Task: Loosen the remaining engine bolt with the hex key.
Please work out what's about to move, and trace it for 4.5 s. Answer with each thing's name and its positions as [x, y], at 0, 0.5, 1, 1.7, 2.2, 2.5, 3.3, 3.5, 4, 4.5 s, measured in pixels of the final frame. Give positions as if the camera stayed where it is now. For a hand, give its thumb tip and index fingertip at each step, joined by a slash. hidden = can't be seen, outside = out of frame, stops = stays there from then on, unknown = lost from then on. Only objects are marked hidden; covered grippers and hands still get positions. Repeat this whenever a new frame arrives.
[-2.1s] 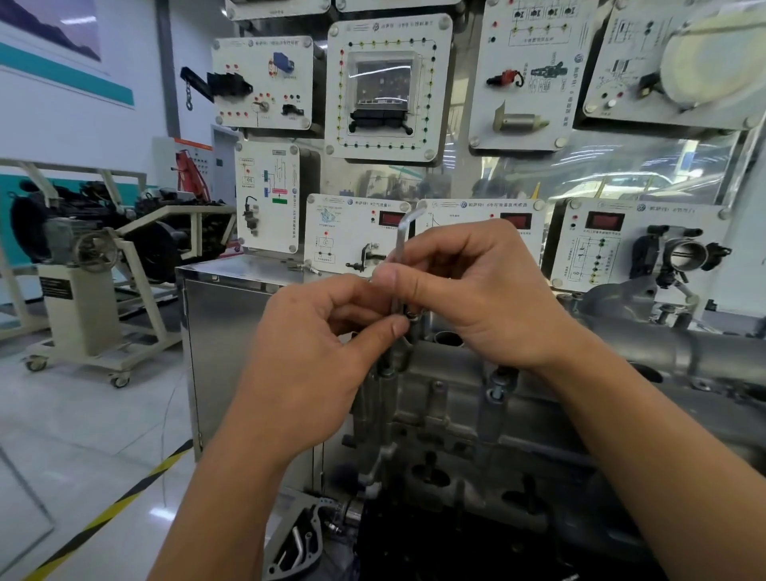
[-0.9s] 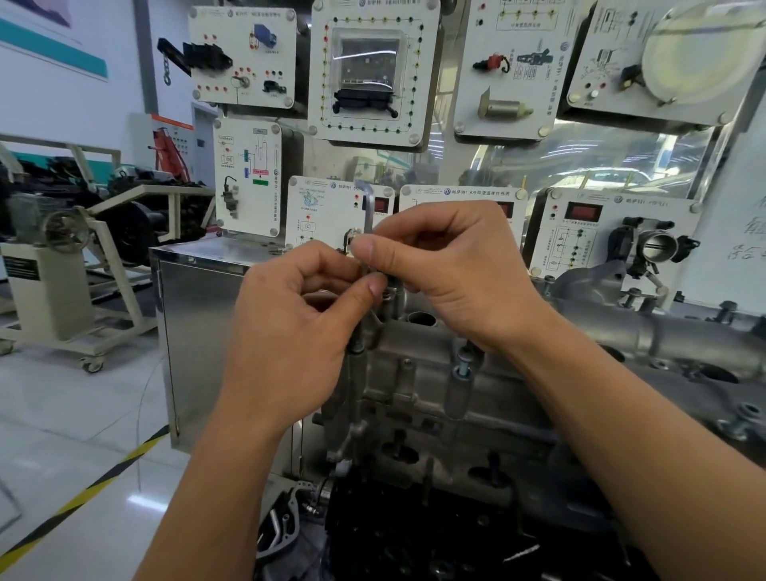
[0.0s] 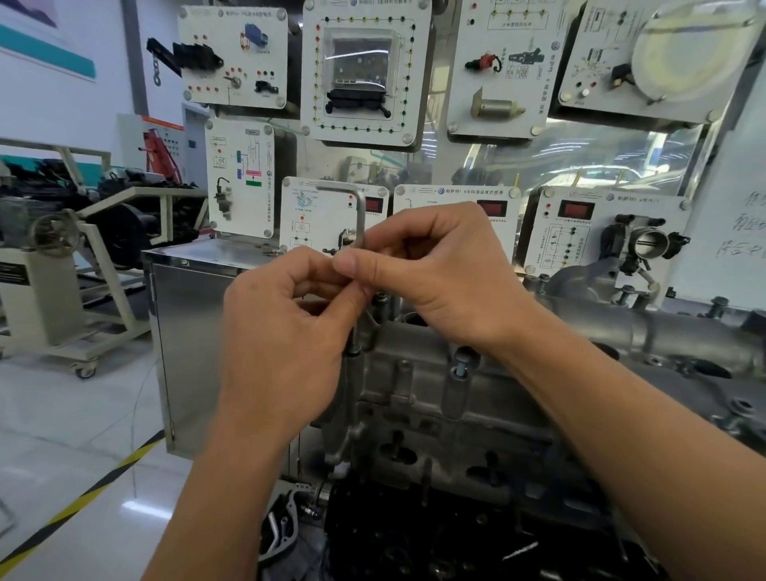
left hand: [376, 271]/[374, 266] [362, 274]/[387, 260] [377, 274]/[362, 285] [370, 286]/[355, 279] [364, 261]/[385, 256] [362, 266]/[377, 259] [364, 280]/[373, 250] [373, 281]/[361, 257] [379, 267]/[373, 242] [368, 271]/[385, 243]
right hand: [341, 265]/[354, 262] [353, 256]/[340, 260] [345, 268]/[361, 269] [349, 245]/[355, 244] [351, 221]/[342, 235] [349, 227]/[342, 249] [357, 226]/[339, 238] [342, 238]/[351, 242] [350, 237]/[354, 246] [343, 235]/[349, 239]

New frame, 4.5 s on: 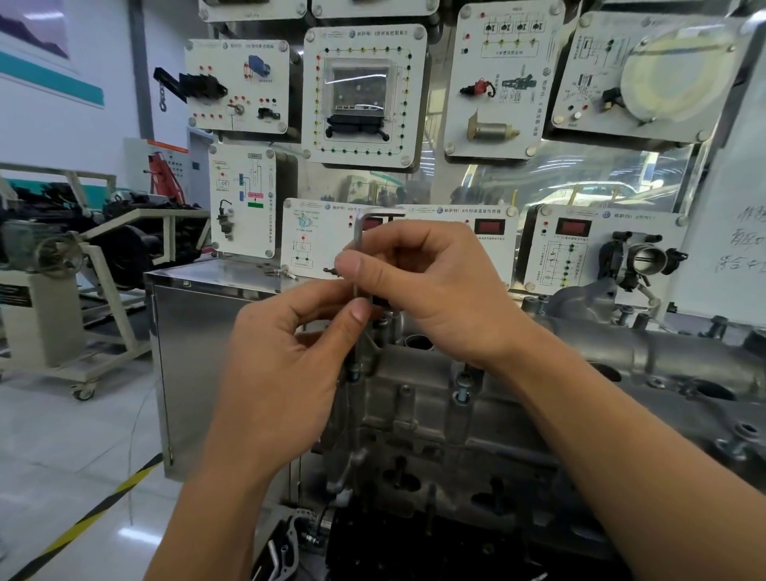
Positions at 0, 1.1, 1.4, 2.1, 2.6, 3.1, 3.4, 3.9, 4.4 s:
left hand: [368, 300]/[385, 272] [366, 296]/[366, 276] [362, 300]/[381, 277] [372, 291]/[396, 293] [376, 299]/[376, 304] [373, 290]/[401, 275] [376, 298]/[368, 308] [368, 292]/[387, 282] [385, 294]/[376, 297]
right hand: [344, 264]/[349, 267] [346, 267]/[352, 283] [354, 263]/[333, 270] [351, 262]/[358, 271] [349, 269]/[364, 277] [352, 260]/[344, 272] [343, 273]/[355, 279] [350, 260]/[339, 273] [345, 268]/[344, 280]

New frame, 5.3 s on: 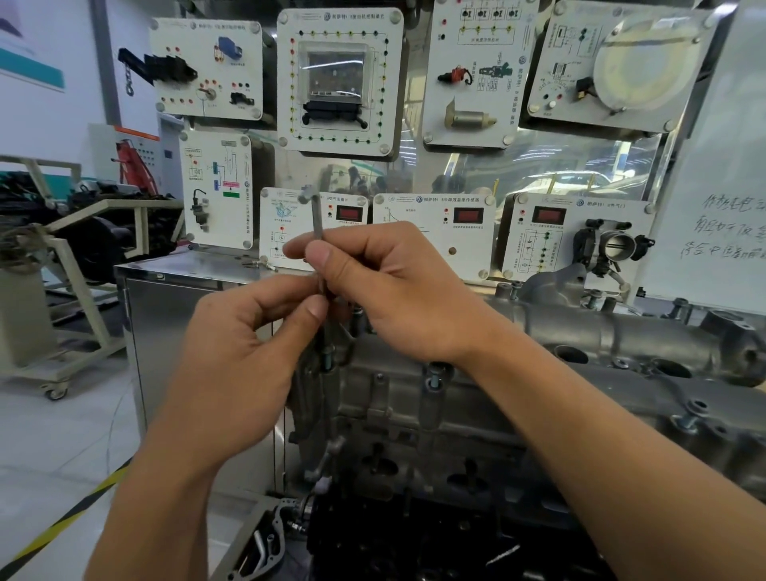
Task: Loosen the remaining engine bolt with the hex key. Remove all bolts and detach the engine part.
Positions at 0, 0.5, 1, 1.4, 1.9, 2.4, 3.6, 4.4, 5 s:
silver L-shaped hex key: [321, 270] [326, 268] [325, 267] [320, 265] [323, 264] [328, 253] [754, 270] hidden hidden
left hand: [328, 294]/[353, 278] [361, 289]/[351, 269] [349, 289]/[328, 303] [342, 279]/[341, 274] [333, 280]/[350, 270] [370, 331]/[356, 293] [739, 291]/[729, 306] unknown
right hand: [319, 251]/[295, 254] [322, 245]/[327, 267] [312, 253]/[317, 259] [321, 240]/[301, 239] [327, 241]/[303, 251] [337, 235]/[323, 253] outside/[732, 272] unknown

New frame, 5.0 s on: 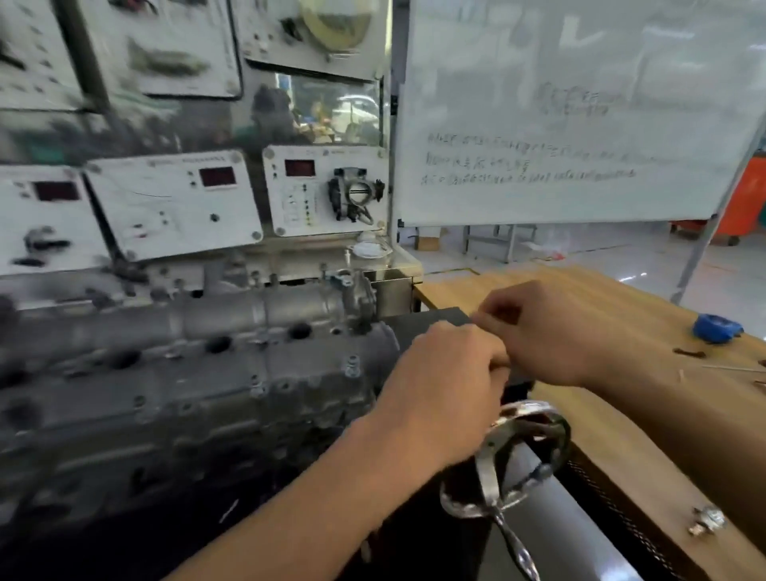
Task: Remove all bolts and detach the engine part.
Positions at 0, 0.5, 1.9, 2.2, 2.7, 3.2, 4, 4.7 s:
bunch of long engine bolts: hidden hidden [89, 406] [86, 410] outside outside outside outside
left hand: [497, 364]/[492, 391] [272, 397]/[265, 378] [19, 328]/[151, 337] [19, 322]/[151, 339] outside/[32, 332] outside/[14, 359] outside outside
right hand: [472, 313]/[483, 337] [333, 368]/[338, 368] [240, 389]/[246, 386] [127, 279]/[136, 290] [11, 311]/[11, 315] [115, 423]/[119, 422] outside outside

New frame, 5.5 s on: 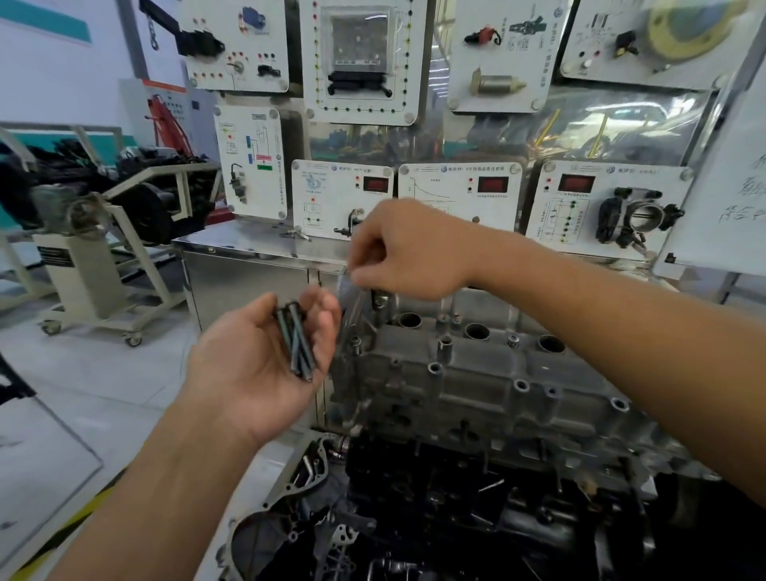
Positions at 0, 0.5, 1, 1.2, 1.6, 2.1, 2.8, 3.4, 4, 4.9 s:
bunch of long engine bolts: [296, 341] [298, 355] [331, 352] [389, 351] [398, 335] [398, 322] [418, 313] [418, 306] [415, 304] [461, 293]
long steel bolt: [356, 345] [352, 349] [369, 277] [380, 283] hidden hidden hidden hidden hidden hidden
left hand: [279, 295]/[323, 291] [282, 312]/[323, 310] [313, 301]/[355, 304] [374, 290]/[418, 295] [387, 292]/[414, 280] [382, 277]/[416, 276] [409, 275]/[439, 268] [407, 269]/[432, 268] [408, 265]/[443, 258] [443, 251]/[483, 253]
right hand: [349, 274]/[348, 280] [344, 341]/[379, 348] [358, 237]/[391, 256] [373, 237]/[407, 266] [421, 254]/[416, 247] [395, 252]/[392, 250] [403, 255]/[408, 253] [450, 228]/[458, 234] [395, 262]/[407, 261] [516, 176]/[528, 193]

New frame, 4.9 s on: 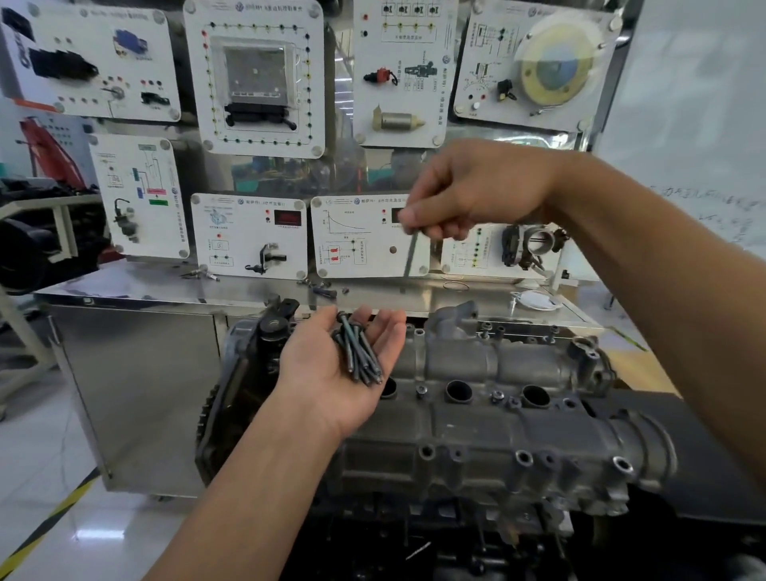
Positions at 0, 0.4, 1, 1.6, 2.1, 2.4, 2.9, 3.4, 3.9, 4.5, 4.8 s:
bunch of long engine bolts: [358, 350] [403, 362] [435, 366] [436, 363] [432, 366] [449, 366] [469, 369] [475, 367] [443, 388] [419, 390] [427, 391]
left hand: [336, 303]/[377, 305] [394, 317]/[424, 307] [427, 322]/[453, 315] [416, 324]/[459, 320] [424, 320]/[453, 307] [423, 305]/[473, 312] [460, 323]/[493, 324] [460, 317]/[498, 328] [450, 334]/[488, 335] [412, 324]/[452, 338] [430, 353]/[457, 341]
right hand: [399, 224]/[414, 241] [377, 307]/[392, 302] [476, 335]/[494, 338] [479, 233]/[487, 249] [402, 316]/[403, 296] [521, 304]/[552, 318] [545, 335]/[557, 343] [514, 291]/[511, 287] [421, 344]/[426, 335] [489, 389]/[512, 383] [496, 384]/[513, 383]

